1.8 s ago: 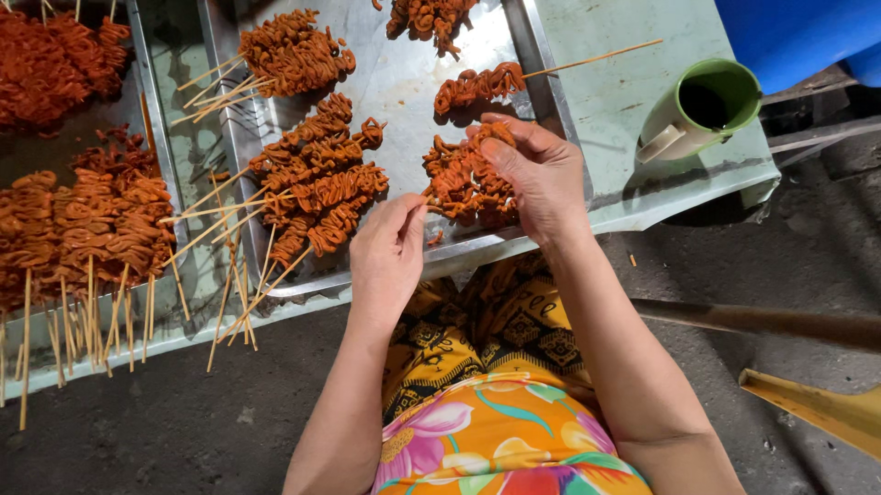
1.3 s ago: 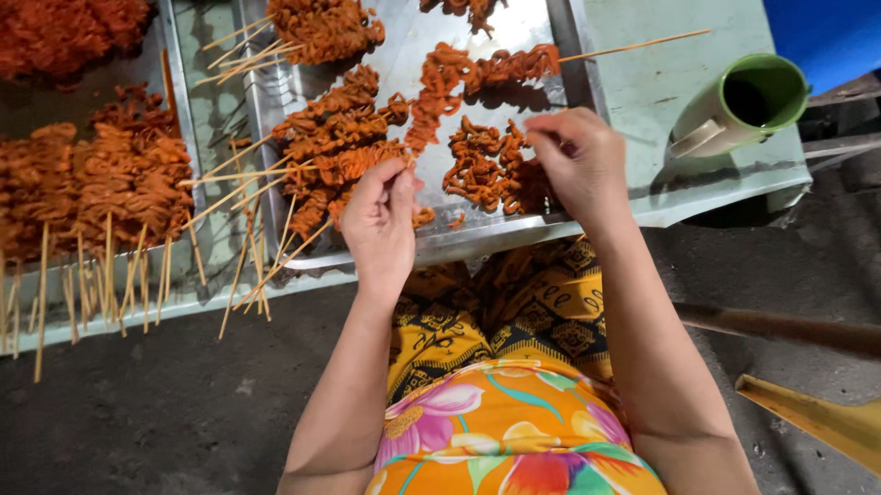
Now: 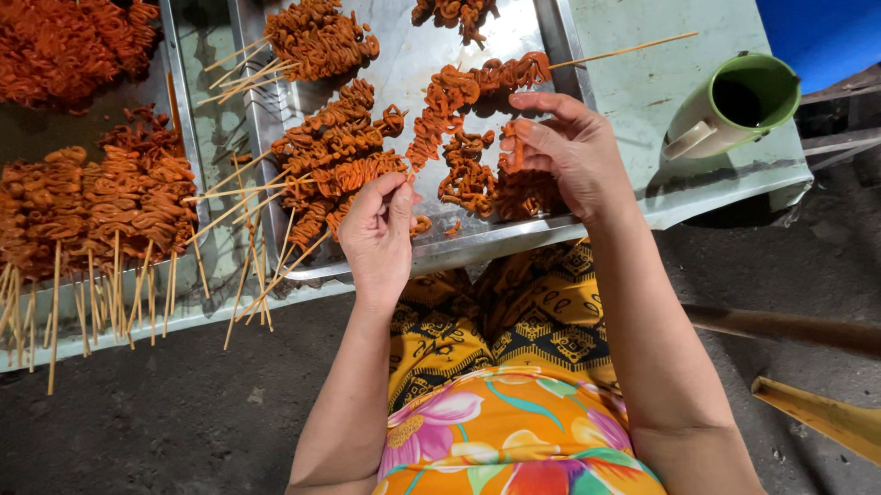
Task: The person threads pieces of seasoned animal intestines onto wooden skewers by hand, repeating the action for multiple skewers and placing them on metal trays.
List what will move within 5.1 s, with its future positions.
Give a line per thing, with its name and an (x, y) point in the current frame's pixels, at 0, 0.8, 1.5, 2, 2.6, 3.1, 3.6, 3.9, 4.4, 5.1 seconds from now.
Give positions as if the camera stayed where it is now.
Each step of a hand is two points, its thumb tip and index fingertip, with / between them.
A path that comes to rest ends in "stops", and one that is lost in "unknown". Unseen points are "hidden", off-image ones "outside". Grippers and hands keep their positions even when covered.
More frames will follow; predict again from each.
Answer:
wooden skewer of orange intestines: (438, 113) (447, 116) (481, 142) (492, 148) (494, 151) stops
strand of orange seasoned intestine: (512, 144) (514, 131) (537, 112) (542, 130) (539, 124) (531, 120) (525, 122) (520, 125) (526, 133) hidden
left hand: (406, 192)/(404, 178) (411, 193)/(408, 181) (432, 195)/(431, 187) (441, 195)/(435, 188) stops
right hand: (521, 129)/(516, 106) (523, 124)/(521, 107) (553, 108)/(551, 91) (553, 111)/(546, 97) (546, 112)/(540, 98) (542, 121)/(545, 89) (531, 127)/(539, 114) (537, 131)/(539, 118) (537, 129)/(533, 118) (547, 106)/(538, 114)

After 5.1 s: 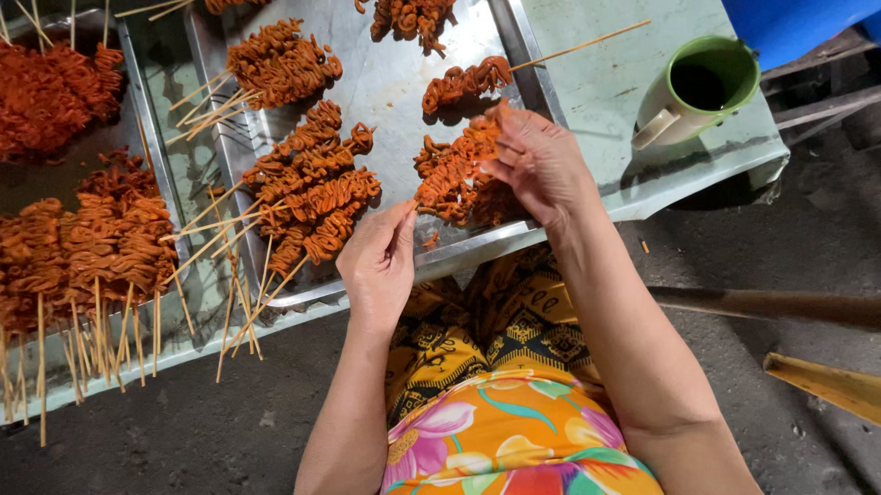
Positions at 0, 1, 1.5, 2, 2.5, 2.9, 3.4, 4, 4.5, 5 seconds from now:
wooden skewer of orange intestines: (456, 165) (451, 156) (451, 164) (449, 169) (444, 159) (445, 157) (442, 157) (252, 226) outside outside
left hand: (410, 212)/(407, 203) (405, 211)/(401, 203) (404, 214)/(402, 201) (400, 212)/(400, 199) (401, 212)/(399, 207) (398, 213)/(398, 207) (399, 210)/(396, 204) (218, 293)/(208, 284) outside (70, 324)/(55, 313)
right hand: (504, 110)/(499, 118) (502, 128)/(495, 115) (495, 138)/(492, 128) (500, 137)/(495, 134) (512, 126)/(496, 106) (494, 140)/(481, 144) (490, 158)/(486, 160) (471, 178)/(466, 168) (476, 176)/(474, 171) (461, 183)/(457, 175)

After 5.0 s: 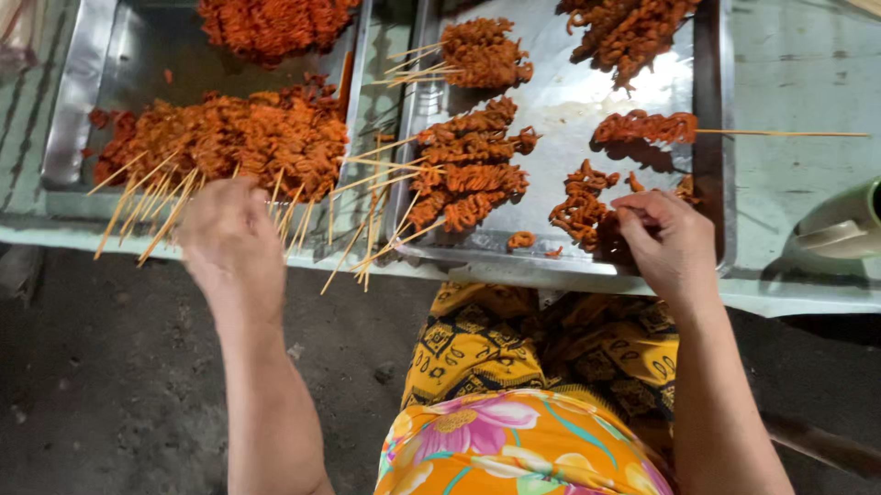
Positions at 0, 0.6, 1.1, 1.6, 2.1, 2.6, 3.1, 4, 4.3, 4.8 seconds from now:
wooden skewer of orange intestines: hidden hidden (467, 25) (596, 99) (638, 172) (637, 177) (630, 174) (622, 179) (618, 180) (575, 145)
left hand: (265, 196)/(258, 183) (425, 57)/(433, 47) (412, 41)/(424, 29) (533, 152)/(541, 153) (575, 213)/(577, 204) (580, 209)/(581, 197) (581, 210)/(581, 198) (578, 209)/(578, 199) (576, 207)/(577, 196) (538, 192)/(541, 184)
right hand: (623, 212)/(621, 204) (617, 213)/(617, 204) (619, 211)/(618, 203) (632, 188)/(627, 175) (635, 176)/(633, 164) (624, 186)/(630, 181) (644, 168)/(635, 157) (671, 161)/(659, 149) (661, 162)/(653, 150) (645, 217)/(652, 202)

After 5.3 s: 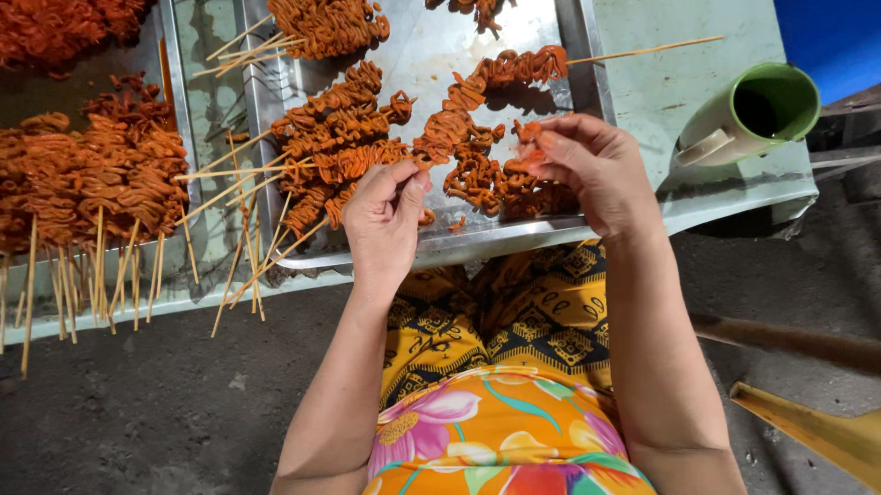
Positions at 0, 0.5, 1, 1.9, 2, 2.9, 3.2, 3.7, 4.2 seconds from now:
wooden skewer of orange intestines: (450, 118) (451, 120) (455, 121) (462, 128) (464, 130) (451, 123) (452, 123) (449, 127) (441, 125)
strand of orange seasoned intestine: (531, 151) (532, 146) (542, 142) (564, 145) (563, 147) (520, 156) (519, 155) (551, 138) (570, 128)
right hand: (550, 136)/(541, 129) (536, 150)/(534, 127) (552, 135)/(554, 110) (587, 145)/(585, 120) (577, 157)/(580, 145) (534, 145)/(524, 139) (529, 160)/(527, 139) (568, 135)/(568, 123) (578, 124)/(579, 104)

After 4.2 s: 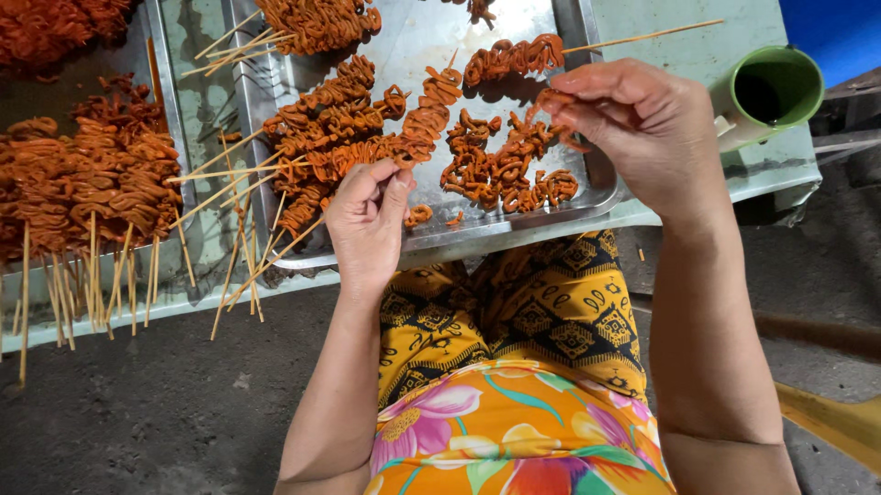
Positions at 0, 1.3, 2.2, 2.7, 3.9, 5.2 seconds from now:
wooden skewer of orange intestines: (428, 115) (477, 155) (471, 154) (474, 157) (470, 152) (476, 148)
strand of orange seasoned intestine: (559, 115) (534, 127) (527, 122) (526, 125) (511, 141) (534, 96)
left hand: (406, 178)/(405, 165) (436, 191)/(432, 185) stops
right hand: (567, 110)/(567, 89) (548, 105)/(548, 91) (538, 107)/(536, 96) (536, 115)/(540, 102) (544, 108)/(520, 138) (535, 116)/(547, 109)

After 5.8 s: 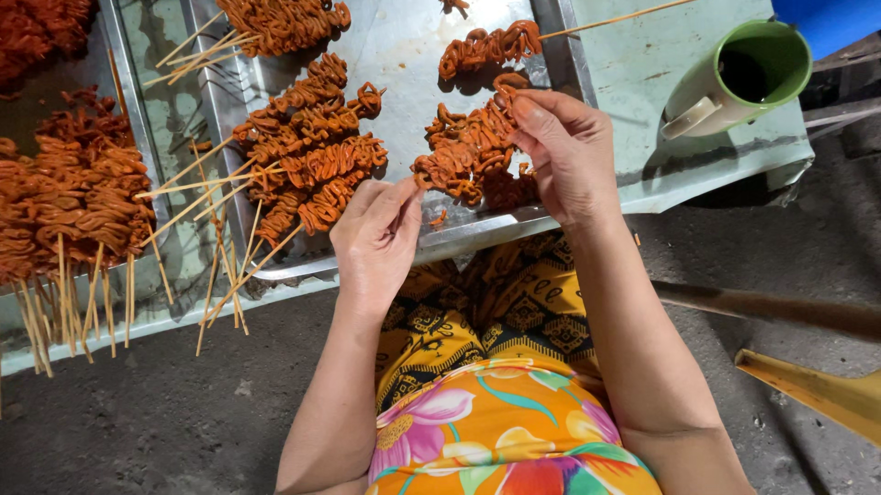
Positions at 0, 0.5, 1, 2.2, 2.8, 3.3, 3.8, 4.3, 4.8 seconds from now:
wooden skewer of orange intestines: (465, 148) (463, 151) (467, 152) (462, 150) (468, 147) (466, 146) (461, 149) (483, 134) (491, 127)
right hand: (527, 109)/(522, 96) (520, 118)/(514, 110) (532, 80)/(491, 102) (522, 108)/(525, 97) (522, 108)/(523, 96) (514, 108)/(513, 94) (493, 120)/(491, 92) (533, 99)/(522, 61) (461, 169)/(458, 110)

